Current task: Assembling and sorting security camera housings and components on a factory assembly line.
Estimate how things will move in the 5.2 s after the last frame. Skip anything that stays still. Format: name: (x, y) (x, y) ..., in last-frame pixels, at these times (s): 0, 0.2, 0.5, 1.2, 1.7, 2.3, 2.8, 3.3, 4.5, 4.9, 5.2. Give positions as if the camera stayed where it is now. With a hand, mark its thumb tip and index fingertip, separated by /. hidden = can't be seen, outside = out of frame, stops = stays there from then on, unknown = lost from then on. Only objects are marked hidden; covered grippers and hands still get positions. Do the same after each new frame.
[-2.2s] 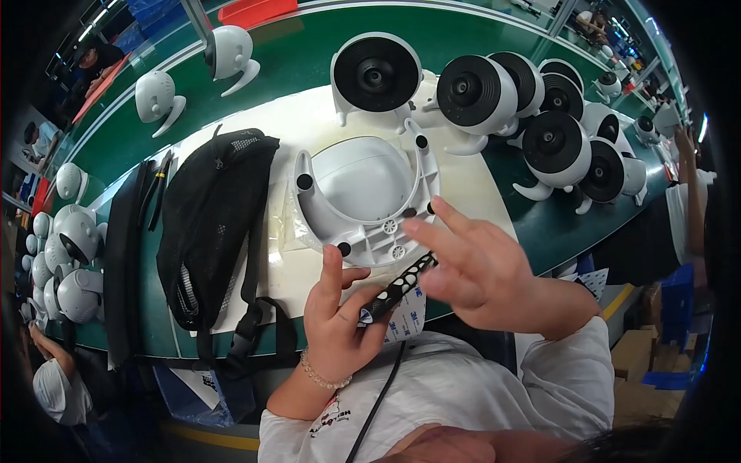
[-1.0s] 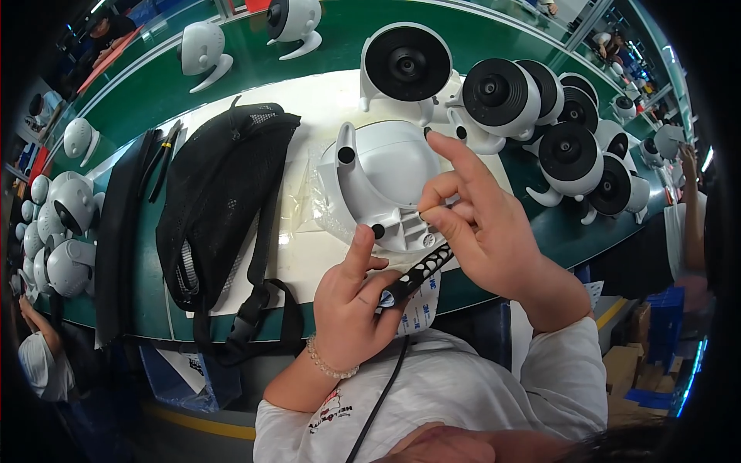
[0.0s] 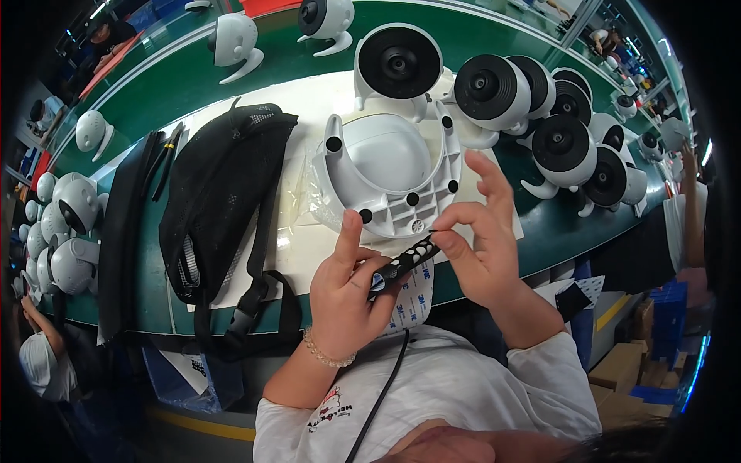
white round camera housing with black face: (388, 169) (388, 169) (388, 169) (390, 175) (240, 38) (401, 11) stops
white round camera housing with black face: (325, 19) (325, 19) (325, 19) (325, 19) (325, 19) (325, 19) outside outside (384, 174) stops
white round camera housing with black face: (235, 43) (235, 43) (235, 43) (235, 43) (235, 43) (235, 43) (235, 43) (235, 43) (389, 15) outside outside
black adhesive foot pad sheet: (405, 267) (403, 268) (404, 269) (407, 277) (263, 307) (237, 306) (277, 293) (291, 299) (346, 279) (353, 271) (358, 267)
left hand: (391, 278)/(383, 262) (390, 277)/(382, 259) (389, 277)/(381, 259) (394, 289)/(386, 271) (262, 319)/(238, 305) (235, 318)/(219, 303) (270, 307)/(248, 292) (285, 315)/(265, 298) (354, 285)/(345, 260) (356, 280)/(346, 256) (353, 279)/(341, 258)
right hand: (434, 232)/(437, 224) (424, 231)/(424, 224) (425, 228)/(425, 219) (431, 168)/(421, 161) (209, 77)/(214, 73) (288, 0)/outside outside outside outside/(417, 4) outside outside

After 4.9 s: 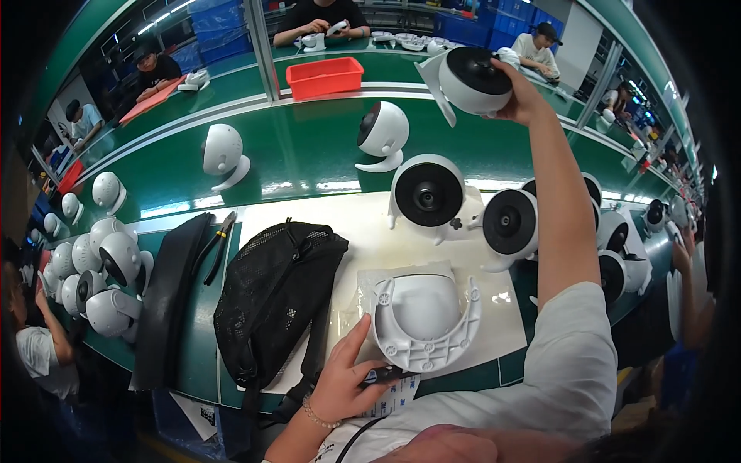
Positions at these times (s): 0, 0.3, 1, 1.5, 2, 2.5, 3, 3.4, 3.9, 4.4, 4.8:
white round camera housing with black face: (469, 83) (506, 98) (353, 178) (605, 240) outside (576, 462) outside (570, 400) (554, 385) (560, 376) (562, 377)
black adhesive foot pad sheet: (389, 376) (393, 374) (391, 382) (407, 434) (510, 406) (512, 398) (441, 392) (425, 390) (429, 393) (427, 392) (441, 395)
large white divider sheet: hidden hidden hidden hidden (549, 437) (540, 434) (492, 434) (486, 414) (493, 404) (493, 400) (505, 406)
left hand: (391, 383)/(385, 365) (388, 382)/(381, 367) (384, 393)/(379, 377) (386, 436)/(400, 426) (518, 399)/(526, 387) (522, 393)/(515, 392) (456, 387)/(444, 370) (436, 384)/(430, 370) (438, 390)/(432, 373) (434, 388)/(431, 372) (453, 391)/(444, 368)
right hand: (493, 58)/(479, 71) (544, 74)/(521, 75) (339, 164)/(353, 143) (686, 215)/(659, 179) outside outside outside (580, 403)/(573, 415) (565, 386)/(550, 401) (551, 386)/(575, 379) (548, 389)/(563, 385)

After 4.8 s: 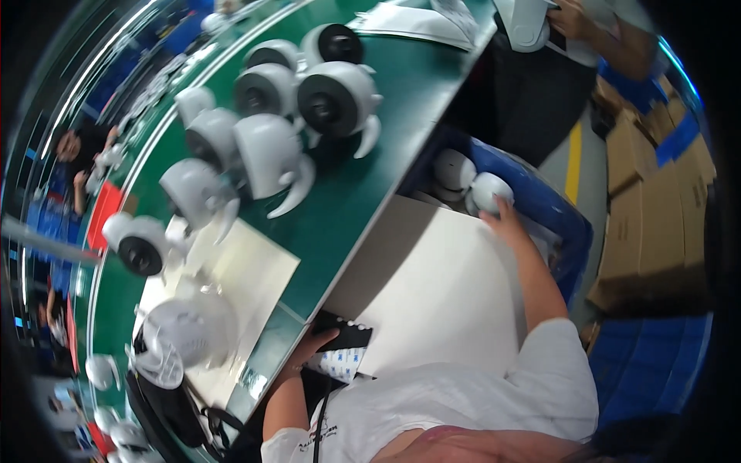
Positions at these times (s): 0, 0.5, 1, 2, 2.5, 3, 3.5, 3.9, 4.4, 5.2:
white round camera housing with black face: (118, 229) (118, 229) (118, 229) (118, 229) (118, 229) (118, 229) (152, 151) (121, 102) (524, 70) (540, 224)
black adhesive foot pad sheet: (342, 339) (367, 346) (246, 460) outside outside (318, 438) outside outside hidden hidden
large white divider sheet: (428, 289) (477, 275) (180, 364) outside outside outside outside hidden hidden hidden
left hand: (340, 331)/(329, 312) (366, 348)/(366, 331) outside outside outside (293, 440)/(291, 439) outside outside (201, 444)/(205, 439) outside/(256, 458)
right hand: (485, 218)/(500, 199) (587, 244)/(590, 238) (512, 28)/outside (137, 457)/(118, 459) (146, 108)/(133, 55) (169, 110)/(179, 91) (155, 141)/(174, 118) (214, 34)/(202, 53) (577, 94)/(590, 83) (538, 217)/(568, 229)

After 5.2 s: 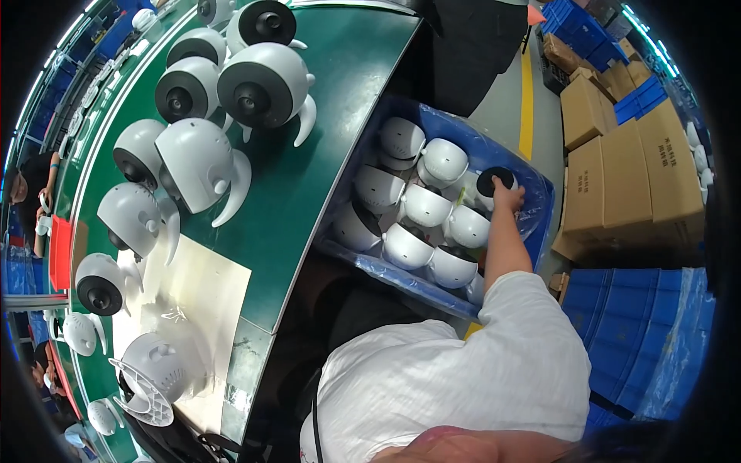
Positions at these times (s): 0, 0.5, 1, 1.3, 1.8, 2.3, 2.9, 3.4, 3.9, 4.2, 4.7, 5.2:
white round camera housing with black face: (496, 186) (477, 182) stops
white round camera housing with black face: (81, 333) (81, 333) (81, 333) (81, 333) (87, 292) (51, 323) (541, 201) (520, 214) (516, 224) (505, 226) (507, 224) (511, 259)
black adhesive foot pad sheet: hidden hidden outside outside (244, 458) outside (256, 450) (259, 442) (256, 433) (255, 428) (256, 427) (263, 428)
left hand: outside outside outside outside outside/(240, 459) outside (254, 457)/(252, 447) (252, 448)/(243, 434) (250, 440)/(237, 430) (251, 432)/(217, 414) (252, 433)/(230, 415) (257, 434)/(252, 421)
right hand: (492, 178)/(524, 187) (472, 196)/(491, 161) (480, 161)/(503, 158) (309, 287)/(275, 234) (102, 276)/(71, 291) (45, 304)/(28, 274) (564, 219)/(581, 178) (521, 207)/(543, 198) (511, 230)/(535, 208) (510, 250)/(526, 222) (519, 243)/(521, 212) (517, 276)/(514, 244)

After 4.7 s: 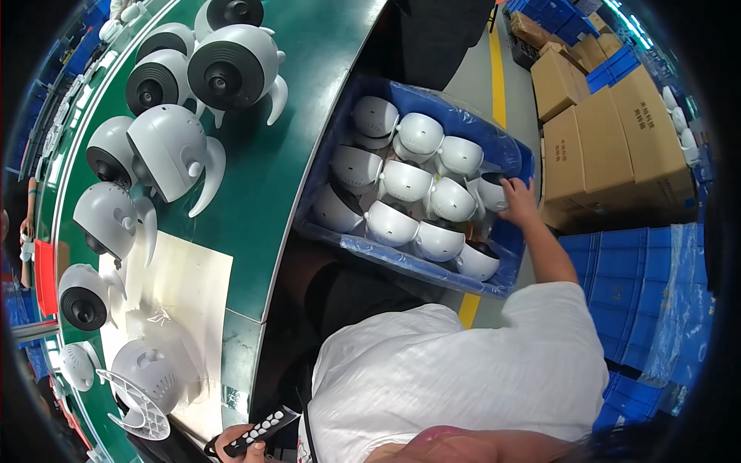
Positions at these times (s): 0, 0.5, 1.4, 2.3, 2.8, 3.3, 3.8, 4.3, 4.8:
white round camera housing with black face: (490, 194) (498, 229) hidden hidden hidden hidden (486, 224) stops
white round camera housing with black face: (79, 366) (79, 366) (79, 366) (79, 366) (57, 358) (361, 91) (534, 155) (502, 177) (495, 172)
black adhesive foot pad sheet: (262, 431) (268, 431) (275, 431) (223, 437) (227, 439) (251, 455) (262, 399) (257, 390) (268, 384)
left hand: (258, 438)/(233, 422) (263, 438)/(256, 425) (277, 444)/(267, 440) (227, 444)/(227, 440) (232, 446)/(231, 445) outside/(244, 458) (258, 415)/(235, 404) (246, 403)/(223, 391) (258, 398)/(232, 384)
right hand: (504, 213)/(502, 181) (506, 245)/(499, 213) (469, 215)/(476, 197) (73, 281)/(44, 289) (65, 316)/(36, 306) (415, 96)/(372, 7) (537, 166)/(558, 143) (494, 176)/(525, 166) (490, 178)/(515, 164)

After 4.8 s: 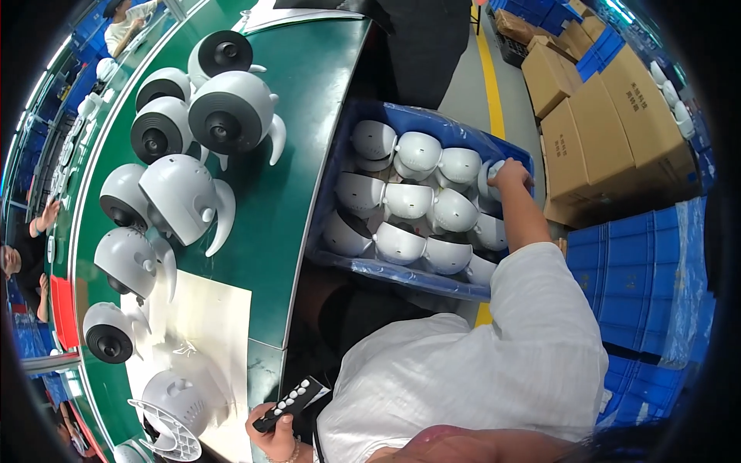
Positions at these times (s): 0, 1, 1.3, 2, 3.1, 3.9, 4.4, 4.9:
white round camera housing with black face: (496, 178) (490, 194) (490, 194) (490, 194) (490, 194) hidden hidden hidden
black adhesive foot pad sheet: (291, 404) (291, 392) (283, 381) (272, 425) (270, 430) (249, 426) (252, 419) (251, 417)
left hand: (282, 417)/(257, 406) (288, 405)/(267, 399) (281, 394)/(265, 391) (283, 428)/(274, 428) (285, 421)/(280, 425) (258, 430)/(244, 437) (262, 427)/(243, 433) (260, 426)/(245, 430)
right hand: (492, 184)/(515, 167) (482, 163)/(488, 147) (375, 344)/(335, 306) (280, 413)/(259, 406) (274, 419)/(245, 441) (152, 381)/(98, 356) (151, 374)/(100, 356) (176, 396)/(149, 428)

